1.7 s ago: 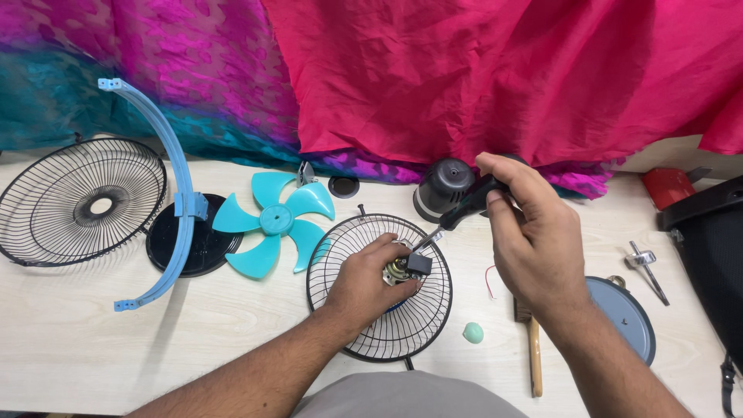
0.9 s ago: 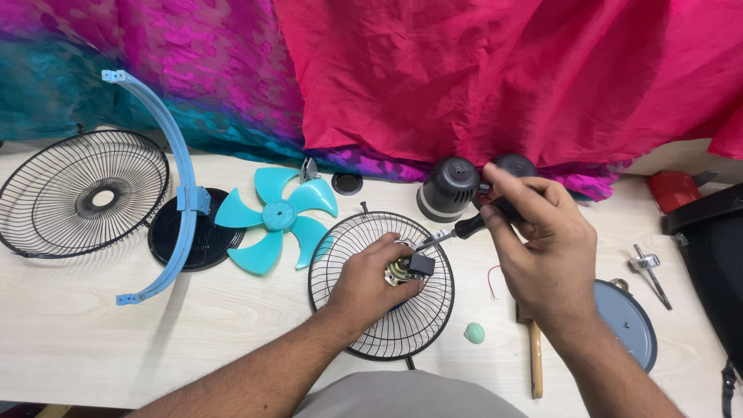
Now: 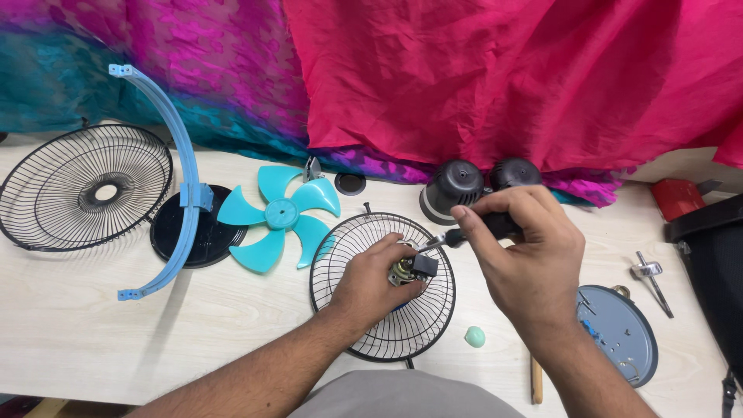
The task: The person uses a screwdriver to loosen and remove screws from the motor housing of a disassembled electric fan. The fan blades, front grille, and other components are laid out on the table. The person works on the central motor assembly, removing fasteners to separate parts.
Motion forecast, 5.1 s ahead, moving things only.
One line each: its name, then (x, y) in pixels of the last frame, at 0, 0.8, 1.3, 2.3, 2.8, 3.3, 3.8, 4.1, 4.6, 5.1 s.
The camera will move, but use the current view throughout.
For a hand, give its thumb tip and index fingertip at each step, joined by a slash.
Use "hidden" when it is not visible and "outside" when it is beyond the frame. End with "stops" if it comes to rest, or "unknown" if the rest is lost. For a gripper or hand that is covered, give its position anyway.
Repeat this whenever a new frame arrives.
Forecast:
black-handled screwdriver: (460, 236) (471, 237) (472, 235) (469, 225) (452, 226) (456, 216) (460, 209) (450, 222) (449, 228) (455, 222)
right hand: (462, 211)/(477, 204) (481, 205)/(493, 205) (482, 203)/(493, 205) (477, 194)/(491, 189) (462, 205)/(473, 177) (474, 205)/(476, 167) (479, 194)/(484, 160) (461, 204)/(468, 177) (463, 212)/(467, 184) (471, 203)/(475, 169)

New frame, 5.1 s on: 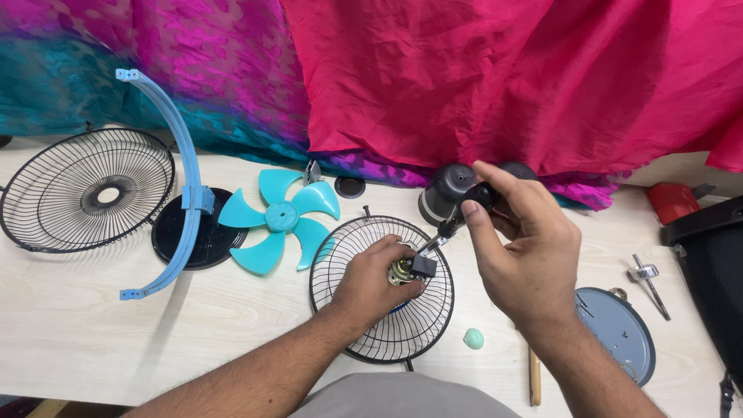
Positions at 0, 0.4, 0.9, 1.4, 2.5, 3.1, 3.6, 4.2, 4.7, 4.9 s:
right hand: (469, 204)/(473, 170) (473, 201)/(478, 168) (464, 202)/(471, 171) (471, 202)/(475, 170) (450, 211)/(491, 190) (466, 198)/(476, 175) (450, 203)/(461, 175) (460, 201)/(465, 175) (462, 205)/(472, 181) (473, 204)/(480, 174)

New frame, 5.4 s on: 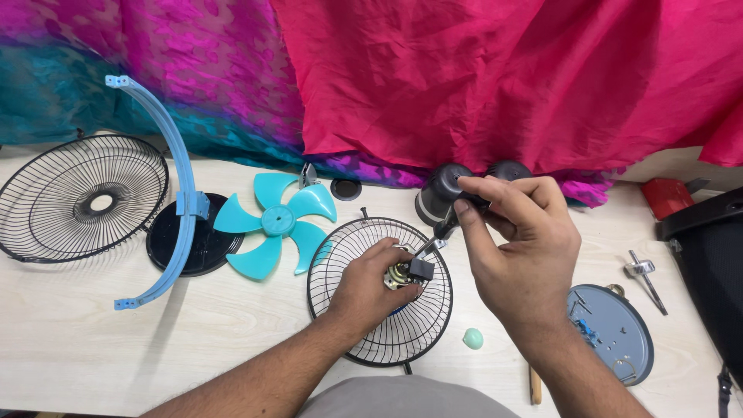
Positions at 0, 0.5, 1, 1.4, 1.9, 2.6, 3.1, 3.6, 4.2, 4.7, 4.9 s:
black-handled screwdriver: (448, 223) (442, 233) (444, 228) (452, 219) (455, 224) (464, 225) (446, 228) (451, 218) (452, 234) (458, 228) (460, 227)
right hand: (463, 206)/(464, 177) (448, 211)/(470, 200) (452, 203)/(463, 172) (467, 202)/(466, 172) (469, 204)/(473, 172) (490, 199)/(491, 170) (462, 209)/(470, 169) (475, 205)/(466, 169) (460, 210)/(463, 188) (476, 208)/(482, 175) (489, 201)/(491, 170)

